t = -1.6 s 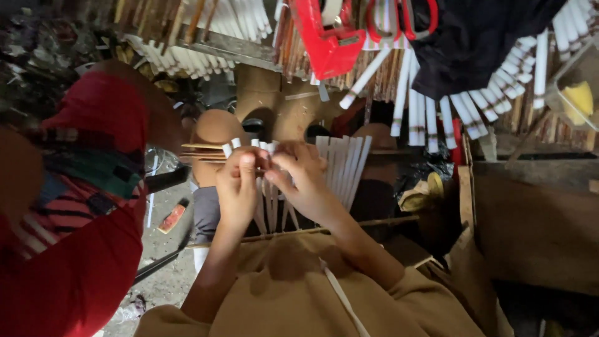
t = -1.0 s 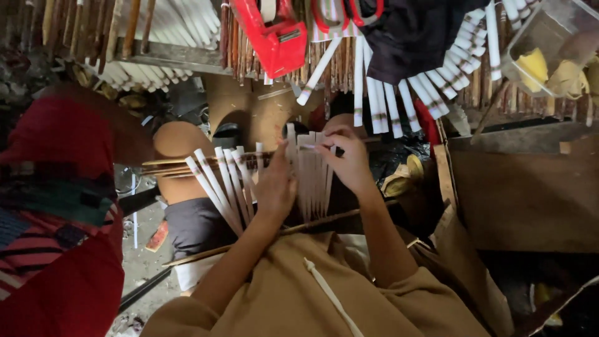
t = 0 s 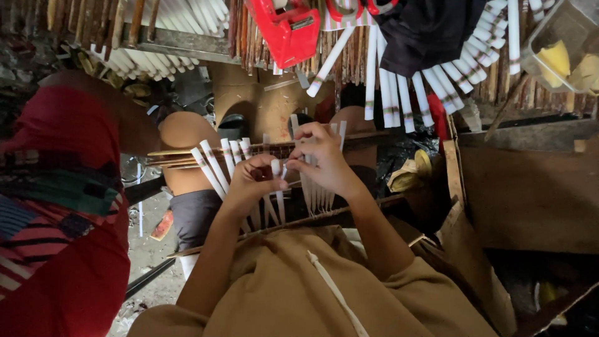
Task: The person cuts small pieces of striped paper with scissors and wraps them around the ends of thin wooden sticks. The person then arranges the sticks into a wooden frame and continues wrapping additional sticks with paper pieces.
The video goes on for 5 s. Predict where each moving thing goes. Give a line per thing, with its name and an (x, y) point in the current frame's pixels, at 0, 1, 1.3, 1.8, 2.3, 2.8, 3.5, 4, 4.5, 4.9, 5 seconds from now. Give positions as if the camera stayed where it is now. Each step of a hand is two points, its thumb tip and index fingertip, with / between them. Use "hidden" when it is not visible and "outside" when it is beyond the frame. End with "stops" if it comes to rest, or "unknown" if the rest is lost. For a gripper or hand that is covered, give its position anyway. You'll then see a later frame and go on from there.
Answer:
white paper cone: (297, 136) (297, 136) (297, 136) (306, 147) (310, 154) (306, 158) (296, 188) (290, 183) stops
small striped paper strip: hidden (243, 172) (284, 143) (326, 134) (314, 141) (309, 146) (295, 169) hidden hidden hidden hidden
left hand: (295, 187)/(283, 170) (217, 148)/(228, 131) (264, 153)/(272, 151) (306, 171)/(301, 129) (313, 161)/(306, 141) (311, 158)/(305, 148) (291, 168)/(303, 158) (256, 160)/(256, 183) (262, 162)/(269, 181) (256, 159)/(270, 178) (261, 162)/(269, 175)
right hand: (286, 163)/(294, 161) (247, 176)/(248, 124) (290, 145)/(289, 143) (336, 134)/(331, 127) (318, 140)/(318, 127) (312, 146)/(310, 139) (289, 177)/(290, 144) (269, 34)/(297, 8) outside/(294, 23) (308, 43)/(328, 65) (328, 32)/(341, 52)

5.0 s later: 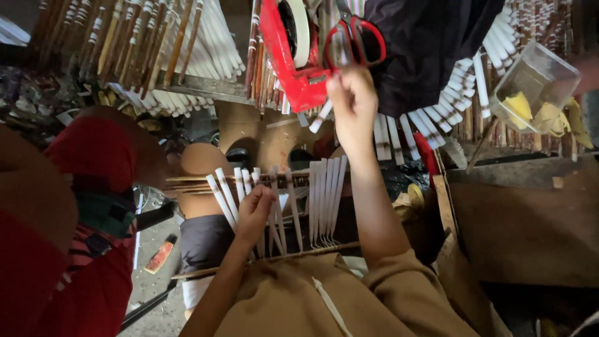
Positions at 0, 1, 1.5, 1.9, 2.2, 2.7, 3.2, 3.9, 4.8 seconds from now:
white paper cone: (312, 198) hidden hidden (319, 184) (322, 184) (304, 206) (311, 218) hidden hidden
small striped paper strip: hidden (255, 192) (272, 184) (337, 175) (325, 168) (305, 189) (314, 201) hidden hidden
small striped paper strip: hidden hidden hidden hidden hidden hidden hidden (272, 194) (341, 181)
left hand: (268, 188)/(275, 201) (225, 172)/(239, 151) (252, 172)/(265, 166) (311, 195)/(313, 163) (317, 191)/(318, 169) (319, 199)/(311, 185) (321, 195)/(331, 188) (256, 174)/(271, 164) (317, 202)/(310, 196)
right hand: (331, 80)/(342, 95) (254, 200)/(260, 212) (281, 183)/(287, 185) (341, 174)/(343, 174) (327, 172)/(333, 170) (310, 185)/(319, 183) (301, 213)/(317, 145) (268, 202)/(277, 156) (345, 178)/(337, 176)

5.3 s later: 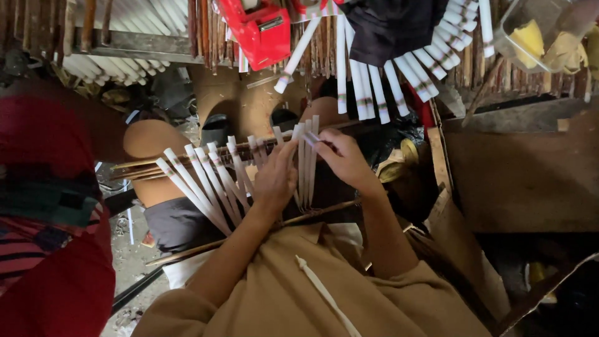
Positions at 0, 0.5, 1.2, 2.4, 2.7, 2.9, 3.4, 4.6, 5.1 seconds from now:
white paper cone: (297, 150) (301, 155) (288, 161) hidden hidden hidden hidden hidden hidden
white paper cone: hidden hidden (305, 167) (305, 167) (305, 167) (305, 167) (305, 167) hidden (306, 147)
small striped paper strip: (310, 138) (304, 147) (292, 150) hidden hidden hidden hidden hidden hidden
small striped paper strip: hidden hidden hidden hidden hidden hidden hidden (237, 154) (327, 142)
left hand: (290, 166)/(297, 137) (302, 167)/(304, 150) (294, 164)/(285, 152) (254, 158)/(258, 165) (239, 155)/(250, 174) (242, 157)/(251, 178) (251, 162)/(254, 181) (211, 141)/(236, 132) (303, 169)/(299, 129)
right hand: (315, 145)/(317, 150) (302, 151)/(306, 146) (297, 150)/(297, 145) (245, 122)/(251, 83) (253, 13)/(258, 21) (263, 10)/(282, 40) outside (242, 156)/(241, 142) (332, 140)/(335, 142)

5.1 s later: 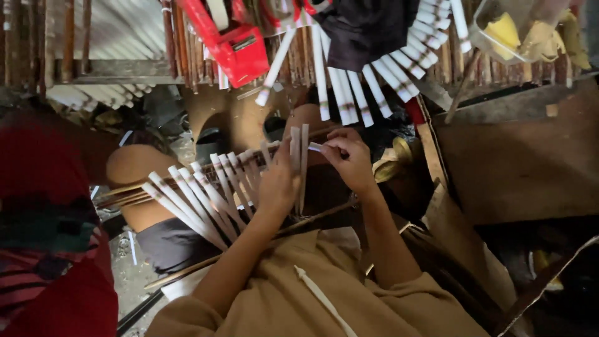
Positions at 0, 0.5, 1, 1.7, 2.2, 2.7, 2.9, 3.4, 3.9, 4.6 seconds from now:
white paper cone: (294, 154) (291, 159) (290, 180) (297, 197) hidden hidden hidden hidden hidden hidden
white paper cone: hidden hidden hidden hidden (278, 166) (278, 166) (278, 166) (290, 157) (267, 190) hidden
small striped paper strip: (315, 147) (297, 145) (294, 161) hidden hidden hidden hidden hidden hidden hidden
small striped paper strip: hidden hidden hidden hidden hidden (289, 143) (308, 147) (296, 152) (274, 178) hidden
left hand: (294, 176)/(287, 137) (299, 164)/(290, 146) (302, 171)/(290, 154) (291, 195)/(299, 166) (245, 161)/(237, 129) (265, 171)/(272, 165) (288, 185)/(271, 152) (295, 171)/(290, 155) (293, 191)/(281, 173) (231, 162)/(237, 168)
right hand: (320, 145)/(324, 147) (300, 146)/(311, 145) (289, 161)/(302, 155) (266, 192)/(276, 123) (248, 184)/(243, 133) (294, 152)/(294, 152) (314, 146)/(307, 145) (292, 154)/(293, 148) (280, 175)/(283, 170) (248, 99)/(252, 64)

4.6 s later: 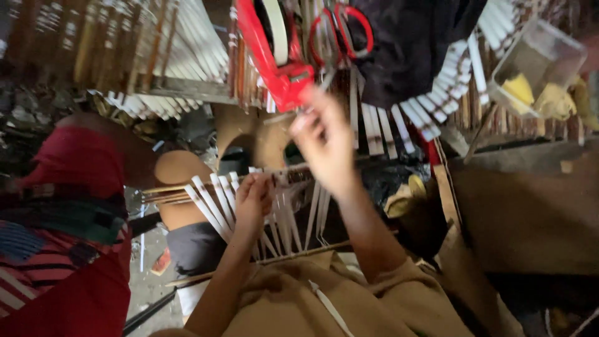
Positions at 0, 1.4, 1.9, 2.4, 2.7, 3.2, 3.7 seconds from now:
left hand: (262, 177)/(266, 182) (261, 179)/(261, 182) (235, 165)/(260, 162) (232, 167)/(245, 163) (236, 169)/(252, 169) (240, 169)/(259, 173) (240, 168)/(260, 173)
right hand: (295, 121)/(303, 93) (302, 103)/(330, 60) (247, 194)/(260, 204) (250, 193)/(265, 200) (256, 183)/(273, 197) (259, 182)/(277, 195) (260, 181)/(279, 194)

